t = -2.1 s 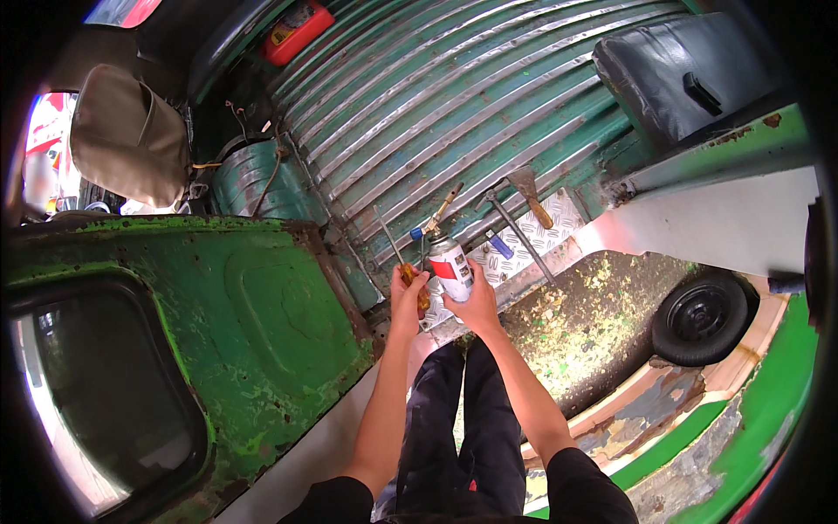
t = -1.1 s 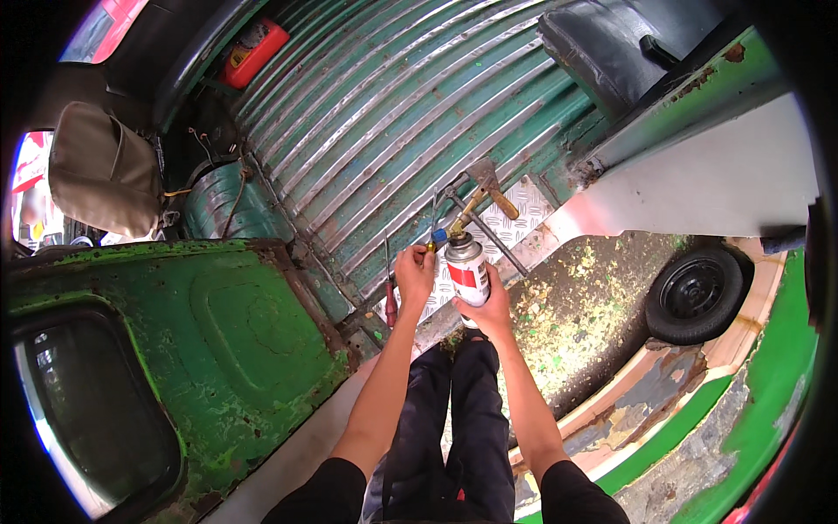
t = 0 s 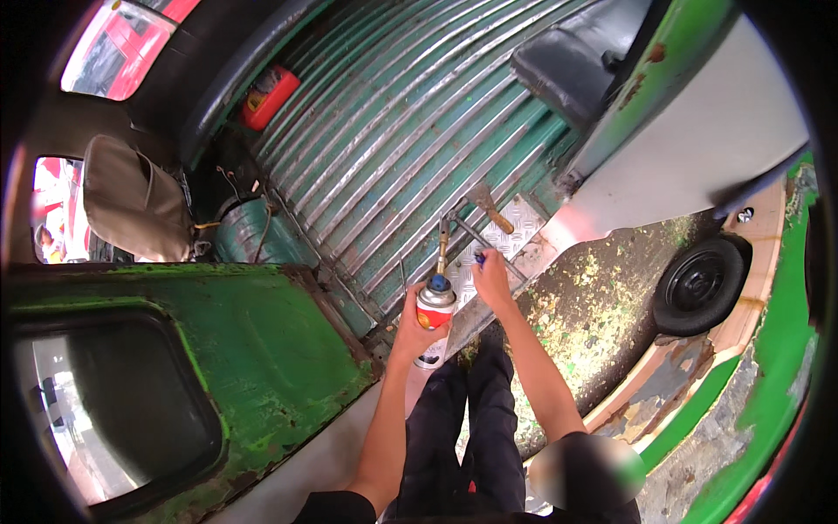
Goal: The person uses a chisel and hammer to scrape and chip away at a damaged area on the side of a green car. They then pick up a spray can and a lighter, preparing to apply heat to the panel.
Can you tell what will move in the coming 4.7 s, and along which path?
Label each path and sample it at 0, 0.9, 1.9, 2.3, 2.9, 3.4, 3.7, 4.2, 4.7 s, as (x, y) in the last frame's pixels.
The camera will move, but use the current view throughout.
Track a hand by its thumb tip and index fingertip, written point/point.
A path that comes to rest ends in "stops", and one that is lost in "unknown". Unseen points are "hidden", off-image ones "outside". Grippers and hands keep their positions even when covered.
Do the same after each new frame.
red and white gas can with torch head: (433, 318) (620, 414) (628, 433) (617, 429) (590, 454) (583, 461) (588, 454) (589, 459) (584, 453)
blue lighter: (479, 258) (670, 441) (658, 452) (653, 459) (680, 422) (678, 405) (666, 420) (679, 410) (675, 413)
left hand: (453, 324)/(430, 288) (610, 430)/(643, 385) (610, 451)/(645, 410) (604, 447)/(636, 402) (586, 471)/(623, 431) (576, 483)/(615, 438) (578, 478)/(617, 433) (578, 486)/(618, 433) (570, 478)/(610, 431)
right hand: (479, 264)/(485, 252) (674, 434)/(658, 437) (656, 447)/(664, 446) (656, 449)/(663, 445) (697, 407)/(673, 425) (694, 392)/(674, 405) (679, 407)/(660, 419) (693, 400)/(673, 411) (688, 403)/(669, 414)

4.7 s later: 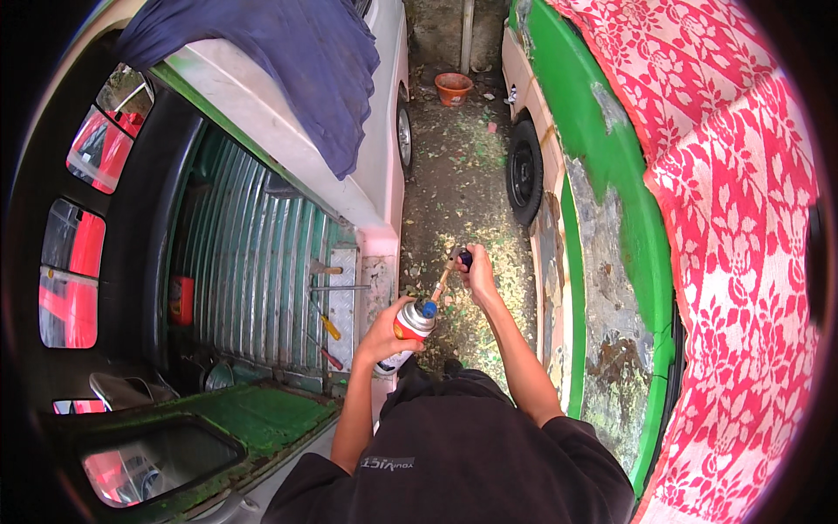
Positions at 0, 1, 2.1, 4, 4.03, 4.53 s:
red and white gas can with torch head: (410, 326) (410, 290) (411, 292) (416, 336) stops
blue lighter: (466, 258) (457, 289) (456, 287) (473, 268) (472, 267) (467, 259)
left hand: (419, 346)/(417, 304) (416, 304)/(398, 268) (418, 308)/(399, 268) (432, 353)/(424, 311) stops
right hand: (474, 245)/(462, 263) (453, 267)/(449, 286) (446, 286)/(455, 277) (483, 250)/(471, 274) (482, 250)/(470, 274) (476, 246)/(465, 269)

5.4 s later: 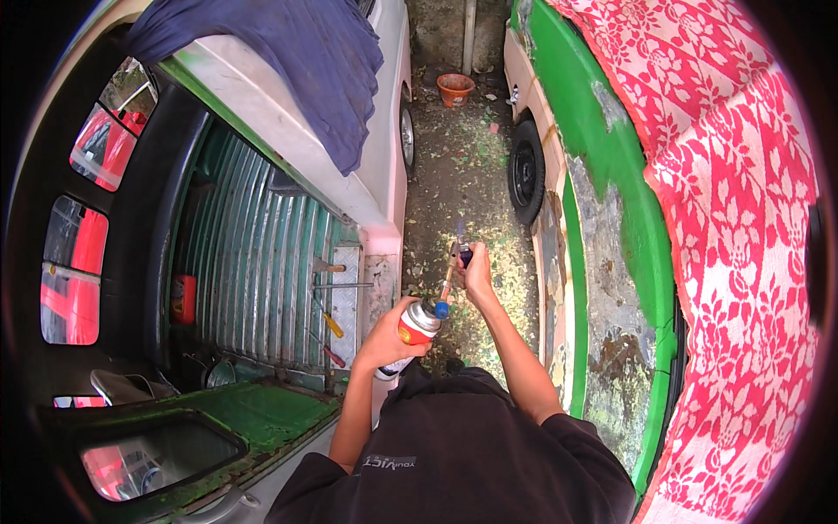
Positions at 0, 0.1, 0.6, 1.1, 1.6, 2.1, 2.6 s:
red and white gas can with torch head: (414, 330) (413, 331) (413, 331) (410, 330) (402, 318) (432, 308) (439, 302)
blue lighter: (466, 255) (466, 256) (465, 259) (464, 261) (479, 280) (474, 298) (486, 294)
left hand: (430, 347)/(421, 306) (429, 348)/(422, 306) (428, 350)/(421, 305) (426, 350)/(419, 307) (417, 334)/(402, 299) (440, 325)/(426, 291) (446, 321)/(432, 284)
right hand: (477, 240)/(465, 264) (475, 242)/(464, 265) (473, 244)/(463, 267) (473, 246)/(463, 271) (464, 275)/(465, 284) (463, 292)/(474, 298) (475, 286)/(481, 303)

